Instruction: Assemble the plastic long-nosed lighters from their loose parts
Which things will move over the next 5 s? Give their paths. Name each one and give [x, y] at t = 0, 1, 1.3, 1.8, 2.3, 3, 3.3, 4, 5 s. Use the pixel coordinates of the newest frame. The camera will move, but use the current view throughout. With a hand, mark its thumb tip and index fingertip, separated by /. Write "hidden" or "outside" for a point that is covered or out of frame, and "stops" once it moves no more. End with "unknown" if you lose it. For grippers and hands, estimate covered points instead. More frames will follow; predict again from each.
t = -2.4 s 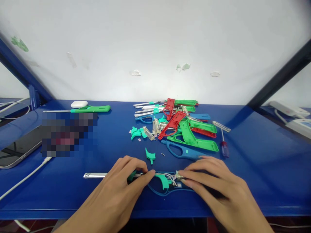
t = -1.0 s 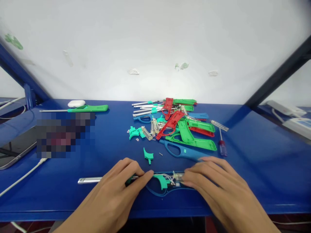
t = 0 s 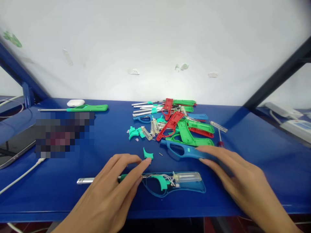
blue long-nosed lighter: [148, 181] [146, 179] [146, 180] [145, 180] [147, 181] [153, 186] [149, 182] [150, 189] [136, 179]
blue handle shell half: [189, 151] [171, 181] [171, 181] [171, 182] [173, 183] [178, 195] [177, 189] [176, 197] [166, 180]
left hand: [135, 179]/[152, 161] [132, 181]/[148, 165] [132, 180]/[147, 164] [126, 181]/[150, 169] [120, 183]/[149, 171] [122, 193]/[151, 183] [130, 187]/[142, 170] [132, 186]/[150, 182] [127, 177]/[138, 167]
right hand: [206, 161]/[197, 150] [197, 190]/[182, 178] [193, 189]/[179, 179] [192, 192]/[179, 178] [193, 191]/[181, 180] [171, 204]/[169, 177] [176, 199]/[173, 175] [174, 199]/[164, 182] [196, 158]/[186, 159]

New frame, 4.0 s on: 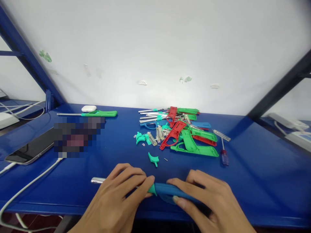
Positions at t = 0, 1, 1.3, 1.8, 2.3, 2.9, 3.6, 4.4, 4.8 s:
blue long-nosed lighter: [157, 189] [144, 180] [136, 177] [135, 181] [126, 186] [129, 191] [138, 198] [130, 191] [131, 185]
blue handle shell half: [181, 196] [171, 183] [161, 176] hidden hidden hidden hidden hidden hidden
screwdriver with purple and red handle: [224, 151] [224, 151] [224, 152] [226, 159] [238, 153] [225, 160] [225, 160] [224, 161] [250, 163]
left hand: [142, 185]/[157, 183] [136, 178]/[145, 169] [132, 183]/[142, 164] [137, 182]/[159, 173] [148, 185]/[153, 174] [136, 195]/[157, 184] [141, 198]/[164, 191] [148, 188]/[162, 176] [136, 187]/[165, 175]
right hand: [180, 198]/[169, 185] [199, 164]/[190, 164] [221, 153]/[220, 153] [222, 158]/[220, 163] [227, 160]/[231, 159] [201, 190]/[198, 168] [182, 204]/[179, 203] [216, 159]/[217, 155] [256, 163]/[234, 156]

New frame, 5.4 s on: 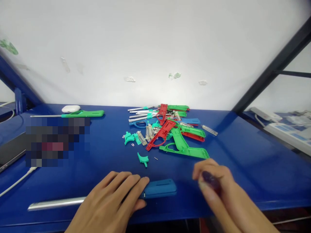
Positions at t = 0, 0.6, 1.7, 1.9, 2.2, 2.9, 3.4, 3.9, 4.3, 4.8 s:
blue long-nosed lighter: [114, 196] [109, 198] [107, 200] [107, 199] [113, 195] [111, 194] [109, 194] [110, 194] [108, 194] [107, 194]
screwdriver with purple and red handle: [222, 181] [195, 227] [193, 229] [193, 229] [196, 225] [165, 156] [164, 158] [169, 160] [171, 177] [165, 170]
left hand: [140, 194]/[150, 182] [142, 199]/[150, 183] [135, 211]/[148, 189] [129, 205]/[147, 190] [130, 199]/[152, 188] [136, 198]/[150, 184] [136, 198]/[151, 186] [137, 197]/[151, 182] [135, 200]/[150, 184] [134, 200]/[148, 186]

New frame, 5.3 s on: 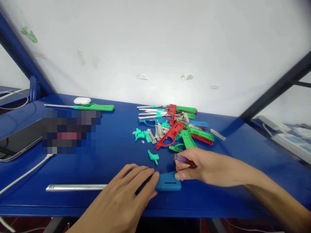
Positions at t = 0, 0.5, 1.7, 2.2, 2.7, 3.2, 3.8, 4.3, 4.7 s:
screwdriver with purple and red handle: [187, 162] [186, 163] [205, 161] [200, 160] [197, 169] [194, 168] [194, 169] stops
right hand: [175, 178]/[189, 172] [174, 185]/[188, 174] [199, 158]/[198, 158] [198, 162]/[204, 140] [199, 165]/[201, 160] [197, 162]/[191, 159] [195, 168]/[193, 162] [194, 170]/[193, 172] [195, 168]/[197, 169]

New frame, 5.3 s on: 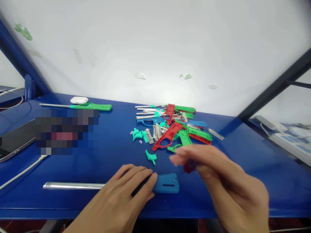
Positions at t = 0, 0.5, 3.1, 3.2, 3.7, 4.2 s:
blue long-nosed lighter: [119, 186] [119, 185] [170, 151] [169, 149] [171, 148] [237, 136]
screwdriver with purple and red handle: [190, 167] [196, 165] [192, 174] stops
left hand: [149, 191]/[158, 179] [149, 191]/[160, 181] [115, 183]/[140, 180] [118, 180]/[141, 179] [121, 178]/[144, 175] [126, 176]/[144, 172]
right hand: [191, 167]/[180, 155] [196, 163]/[196, 157] [178, 170]/[173, 150] [178, 168]/[176, 145] [179, 168]/[183, 140] [245, 150]/[238, 133]

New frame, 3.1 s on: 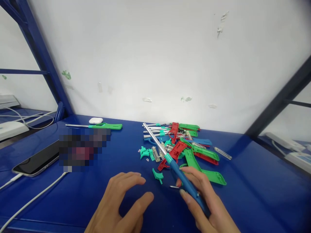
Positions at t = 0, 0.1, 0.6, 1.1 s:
blue long-nosed lighter: [176, 170] [175, 167] [177, 167] [240, 155]
left hand: [127, 200]/[149, 197] [129, 198]/[150, 197] [132, 196]/[153, 194] [137, 194]/[152, 191]
right hand: [184, 190]/[179, 169] [185, 188]/[182, 164] [186, 188]/[189, 159] [249, 170]/[242, 152]

